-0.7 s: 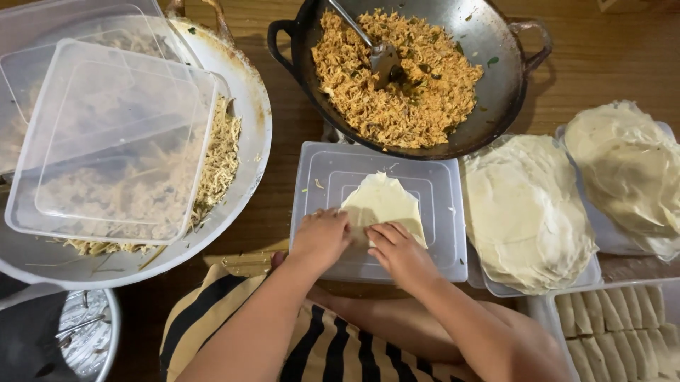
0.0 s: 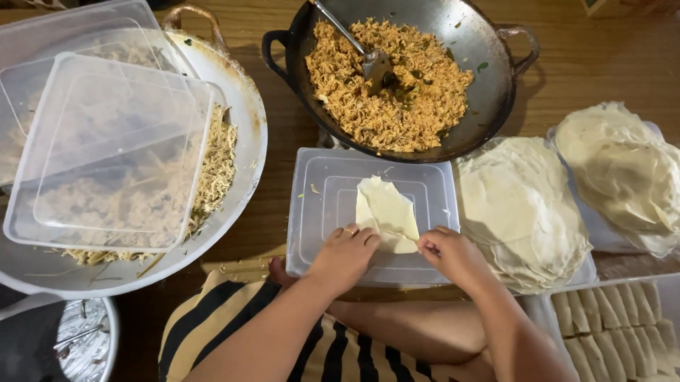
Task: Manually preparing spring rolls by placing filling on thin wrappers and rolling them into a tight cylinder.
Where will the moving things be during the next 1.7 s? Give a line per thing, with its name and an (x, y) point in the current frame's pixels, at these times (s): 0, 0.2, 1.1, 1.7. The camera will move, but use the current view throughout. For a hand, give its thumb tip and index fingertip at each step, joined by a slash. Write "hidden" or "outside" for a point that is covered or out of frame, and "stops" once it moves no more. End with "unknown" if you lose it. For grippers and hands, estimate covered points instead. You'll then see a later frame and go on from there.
pale spring roll wrapper with filling: (385, 220) (384, 220) (380, 215) (382, 197)
left hand: (369, 258)/(373, 241) (374, 262)/(374, 236) (368, 238)/(366, 229) (363, 210)/(363, 201)
right hand: (422, 257)/(420, 252) (411, 245)/(411, 242) (386, 246)/(382, 228) (398, 215)/(392, 206)

